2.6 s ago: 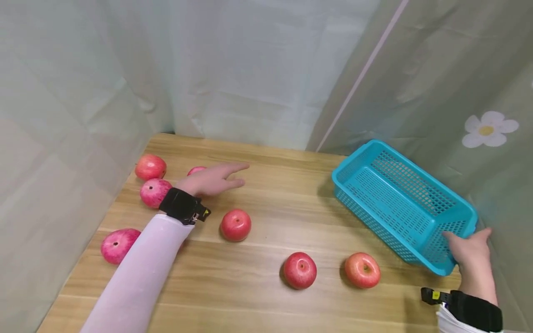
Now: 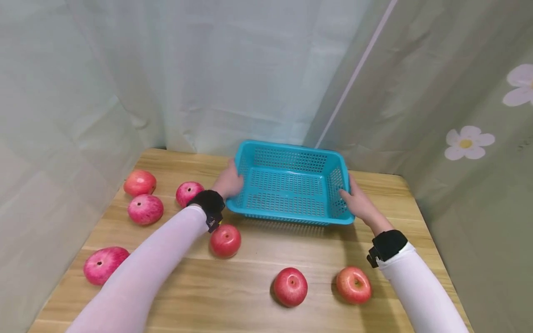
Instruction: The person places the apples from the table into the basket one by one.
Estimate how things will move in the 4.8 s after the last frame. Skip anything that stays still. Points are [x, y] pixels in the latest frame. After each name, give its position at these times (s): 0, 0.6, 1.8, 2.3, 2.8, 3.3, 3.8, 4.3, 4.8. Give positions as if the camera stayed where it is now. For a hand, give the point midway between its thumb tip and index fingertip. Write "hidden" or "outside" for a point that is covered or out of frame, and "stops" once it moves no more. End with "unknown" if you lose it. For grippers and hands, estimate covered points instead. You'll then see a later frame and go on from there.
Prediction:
red-yellow apple: [353, 285] [353, 285] [353, 285] [352, 287] [352, 286] [351, 285] [354, 265] [338, 226] [323, 183]
right hand: [334, 180] [337, 180] [332, 284] [329, 292] [330, 290] [329, 289] [332, 266] [319, 228] [306, 186]

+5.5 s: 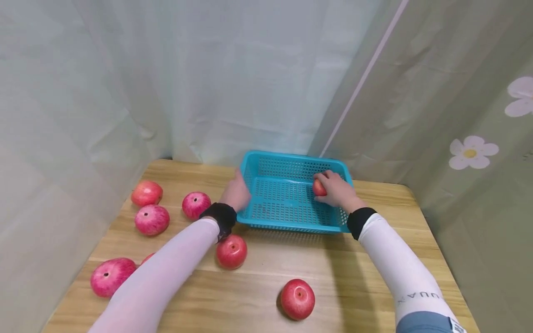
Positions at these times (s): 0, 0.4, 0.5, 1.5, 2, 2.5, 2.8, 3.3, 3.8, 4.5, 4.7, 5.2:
right hand: [306, 188] [306, 188] [306, 188] [305, 186] [304, 179] [307, 183] [310, 191] [307, 209] [307, 228] [291, 270] [286, 277] [272, 304]

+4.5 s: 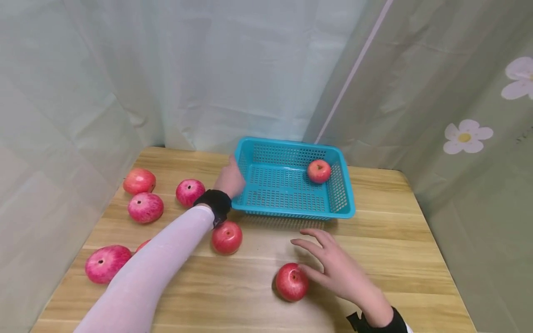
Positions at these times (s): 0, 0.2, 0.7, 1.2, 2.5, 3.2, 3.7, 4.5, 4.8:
red apple: [291, 282] [291, 282] [291, 282] [291, 282] [290, 282] [289, 282] [290, 283] [305, 256] [311, 239]
right hand: [286, 256] [281, 263] [267, 290] [266, 292] [269, 293] [269, 292] [269, 292] [285, 265] [291, 246]

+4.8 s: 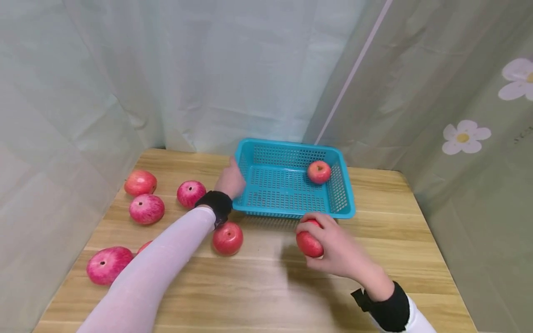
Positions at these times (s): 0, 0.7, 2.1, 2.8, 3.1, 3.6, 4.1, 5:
red apple: [311, 240] [322, 197] [316, 201] [320, 203] stops
right hand: [292, 246] [303, 194] [298, 202] [299, 197] [301, 192] [324, 175] [336, 173] [333, 176]

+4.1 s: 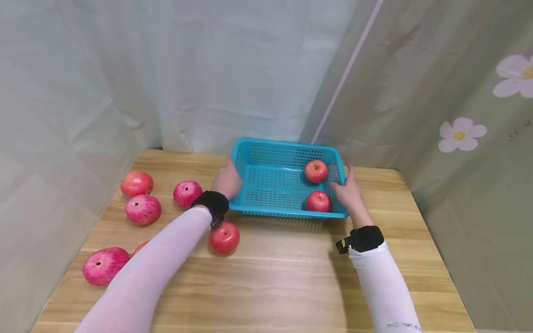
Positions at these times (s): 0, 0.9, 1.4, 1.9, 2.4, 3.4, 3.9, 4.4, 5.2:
red apple: [224, 239] [224, 239] [224, 239] [224, 239] [224, 239] [227, 236] [226, 236] [233, 239] [273, 205]
left hand: [221, 165] [221, 164] [227, 164] [222, 158] [216, 212] [231, 240] [229, 238] [237, 241] [276, 210]

